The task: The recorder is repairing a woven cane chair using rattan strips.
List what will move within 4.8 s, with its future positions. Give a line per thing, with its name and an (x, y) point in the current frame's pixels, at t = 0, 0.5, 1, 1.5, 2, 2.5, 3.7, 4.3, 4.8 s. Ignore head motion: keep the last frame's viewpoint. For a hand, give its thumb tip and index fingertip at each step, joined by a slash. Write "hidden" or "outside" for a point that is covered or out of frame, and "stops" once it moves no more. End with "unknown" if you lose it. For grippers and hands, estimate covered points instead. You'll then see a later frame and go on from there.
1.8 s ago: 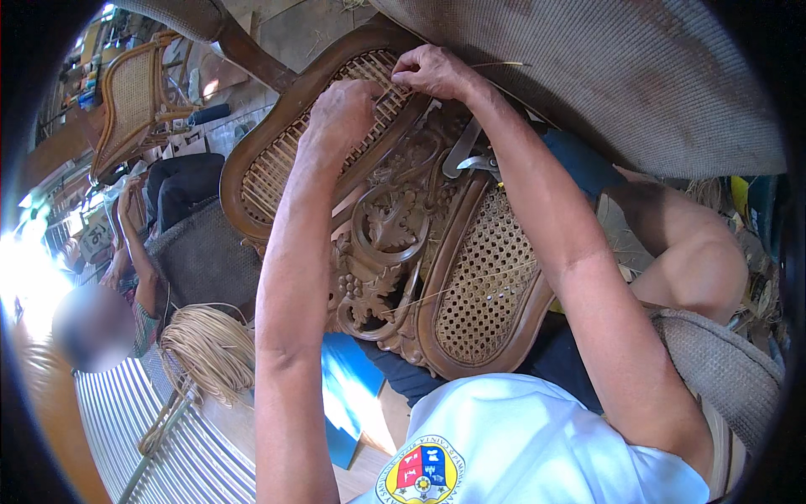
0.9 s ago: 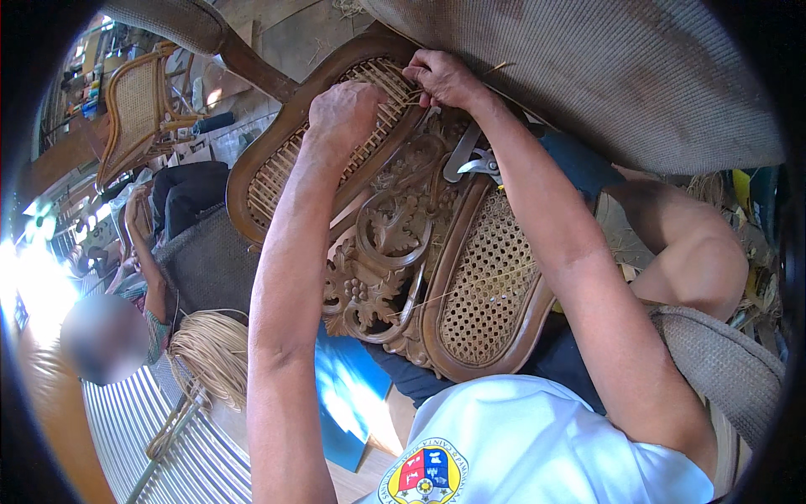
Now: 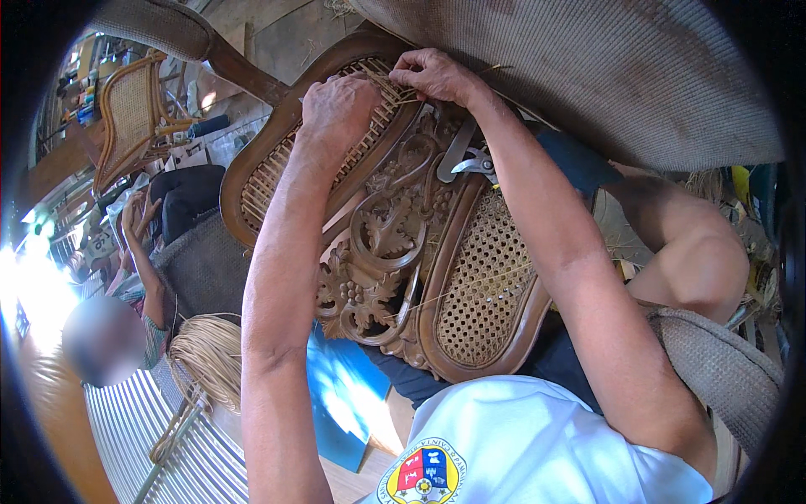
thin rattan strip: (405, 100) (406, 99) (406, 99) (407, 98) (407, 98) (387, 88) (385, 108) (368, 144) (405, 105)
small pointed metal tool: hidden hidden hidden hidden hidden hidden hidden (311, 187) (378, 105)
left hand: (358, 107)/(369, 103) (355, 103)/(370, 96) (354, 108)/(370, 99) (351, 106)/(373, 97) (353, 108)/(375, 99) (361, 103)/(359, 98) (377, 105)/(365, 113) (327, 171)/(315, 194) (387, 119)/(370, 128)
right hand: (386, 76)/(393, 81) (386, 77)/(393, 79) (386, 77)/(393, 80) (387, 78)/(393, 79) (387, 78)/(393, 80) (387, 85)/(395, 83) (401, 102)/(395, 92) (411, 89)/(399, 84) (435, 75)/(429, 64)

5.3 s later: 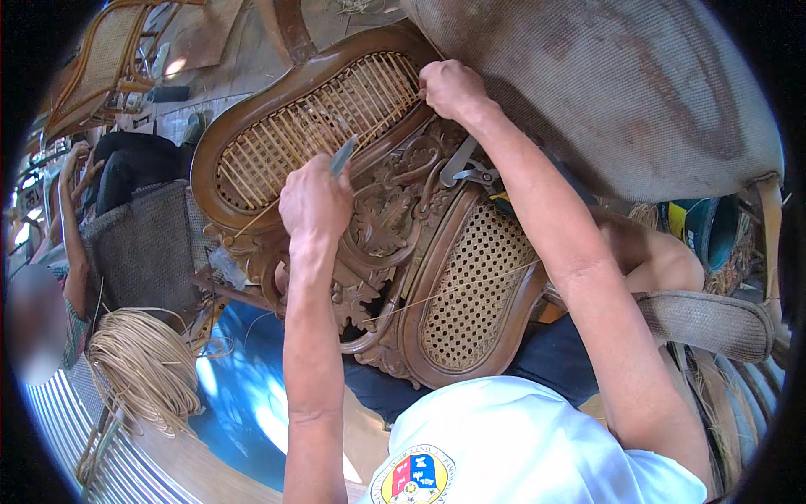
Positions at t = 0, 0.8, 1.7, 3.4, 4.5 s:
thin rattan strip: (368, 146) (341, 159) (334, 162) (337, 173) (349, 168)
small pointed metal tool: (341, 157) (267, 218) (254, 221) (292, 225) (292, 233)
left hand: (344, 168)/(330, 170) (278, 214)/(268, 226) (268, 215)/(264, 232) (296, 229)/(287, 237) (300, 234)/(292, 244)
right hand: (433, 87)/(431, 85) (424, 95)/(413, 79) (419, 106)/(405, 92) (422, 103)/(410, 102) (420, 103)/(415, 101)

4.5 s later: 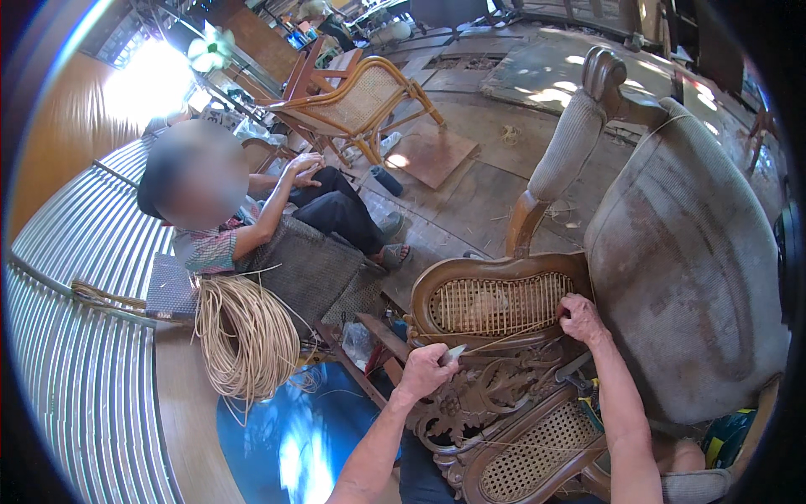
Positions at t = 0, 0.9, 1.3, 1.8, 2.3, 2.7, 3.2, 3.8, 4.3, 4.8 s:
thin rattan strip: (506, 338) (509, 342) (514, 335) (565, 293) (577, 293) (557, 325) (553, 326) stops
small pointed metal tool: (451, 355) (457, 350) (464, 357) (529, 273) (553, 288) (544, 288) (539, 284) (549, 308) (541, 303) (542, 302)
left hand: (456, 359)/(446, 361) (460, 356)/(450, 361) (472, 360)/(461, 360) (541, 291)/(525, 300) (559, 305)/(542, 293) (548, 305)/(533, 305) (541, 300)/(526, 304) (545, 299)/(546, 296) (541, 288)/(550, 292) (538, 289)/(543, 295)
right hand: (566, 316)/(564, 313) (568, 316)/(564, 312) (556, 300)/(548, 295) (578, 299)/(571, 302) (589, 300)/(586, 298) (568, 306)/(566, 302) (556, 313)/(556, 310) (566, 301)/(567, 299) (566, 300)/(566, 299) (562, 294)/(562, 294)

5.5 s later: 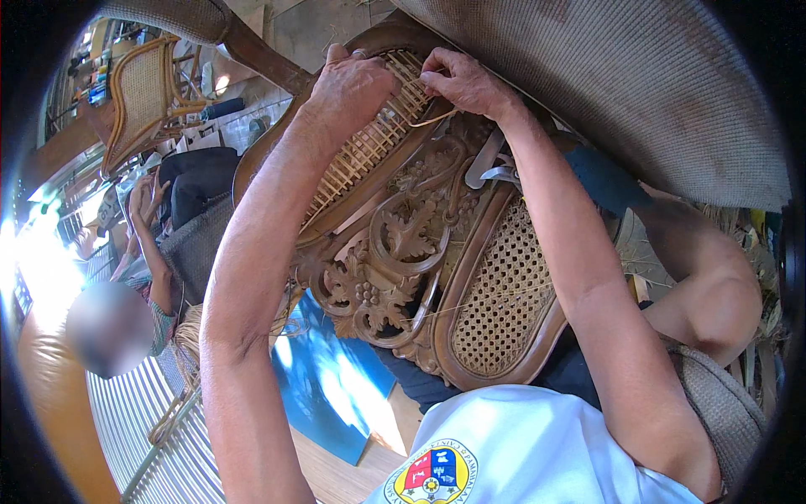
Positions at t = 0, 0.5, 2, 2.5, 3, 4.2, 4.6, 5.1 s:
small pointed metal tool: hidden hidden hidden hidden hidden (380, 109) (387, 85) (371, 93)
left hand: (369, 94)/(391, 93) (368, 96)/(388, 95) (374, 91)/(384, 95) (369, 95)/(383, 96) (379, 88)/(393, 93) (384, 102)/(376, 99) (402, 100)/(391, 110) (399, 102)/(391, 110)

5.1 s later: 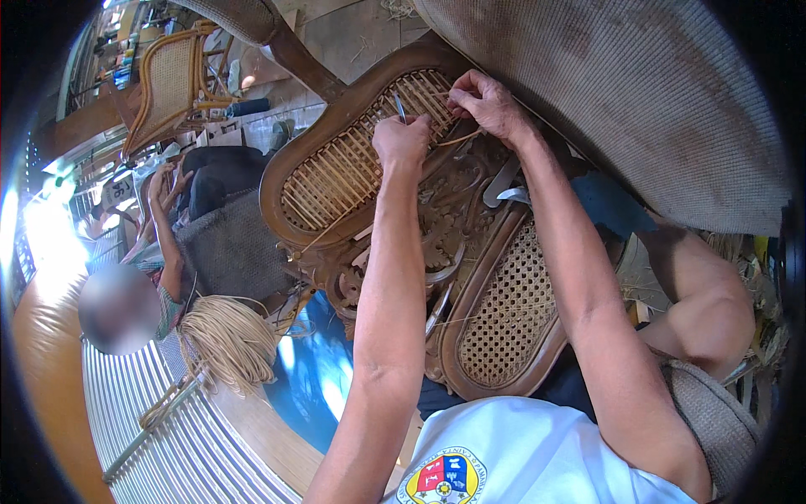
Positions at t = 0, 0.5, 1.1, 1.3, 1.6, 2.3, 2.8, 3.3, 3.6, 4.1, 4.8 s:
thin rattan strip: (457, 140) (456, 140) (455, 150) (455, 153) (459, 154) (449, 151) stops
small pointed metal tool: (401, 108) (407, 103) (409, 104) (410, 106) (415, 107) (407, 117) (387, 107) (394, 96) (394, 97) (397, 91) (389, 98)
left hand: (426, 119)/(418, 126) (428, 120)/(416, 119) (422, 122)/(416, 117) (422, 122)/(416, 117) (424, 122)/(417, 115) (421, 126)/(412, 129) (399, 115)/(395, 121) (402, 115)/(397, 122) (406, 114)/(403, 125) (410, 120)/(398, 124) (413, 116)/(392, 123)
right hand: (451, 91)/(453, 94) (448, 92)/(450, 94) (446, 96)/(452, 95) (443, 100)/(450, 96) (443, 104)/(449, 98) (434, 116)/(440, 109) (444, 116)/(447, 113) (446, 118)/(449, 114) (447, 120)/(449, 115) stops

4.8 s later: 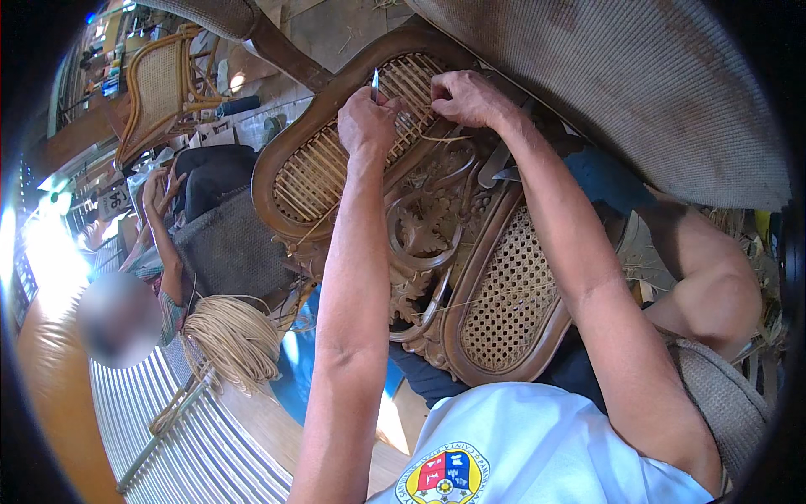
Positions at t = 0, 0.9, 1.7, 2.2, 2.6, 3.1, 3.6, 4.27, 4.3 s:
thin rattan strip: (440, 140) (438, 133) (438, 132) (437, 131) (439, 129) (436, 129) (436, 132) (451, 109) (452, 110)
small pointed metal tool: (375, 86) (394, 88) (380, 84) (376, 81) (369, 84) (384, 92) (389, 100) (398, 122) (399, 123)
left hand: (400, 102)/(380, 110) (401, 100)/(394, 98) (392, 109)/(382, 118) (393, 106)/(379, 113) (393, 107)/(378, 105) (391, 104)/(384, 104) (396, 108)/(391, 106) (400, 143)/(392, 144) (400, 142)/(392, 142)
right hand: (440, 108)/(439, 99) (432, 99)/(438, 94) (425, 101)/(431, 94) (424, 100)/(431, 92) (427, 100)/(432, 91) (420, 101)/(425, 91) (417, 100)/(422, 90) (434, 98)/(455, 99) (433, 94)/(452, 95)

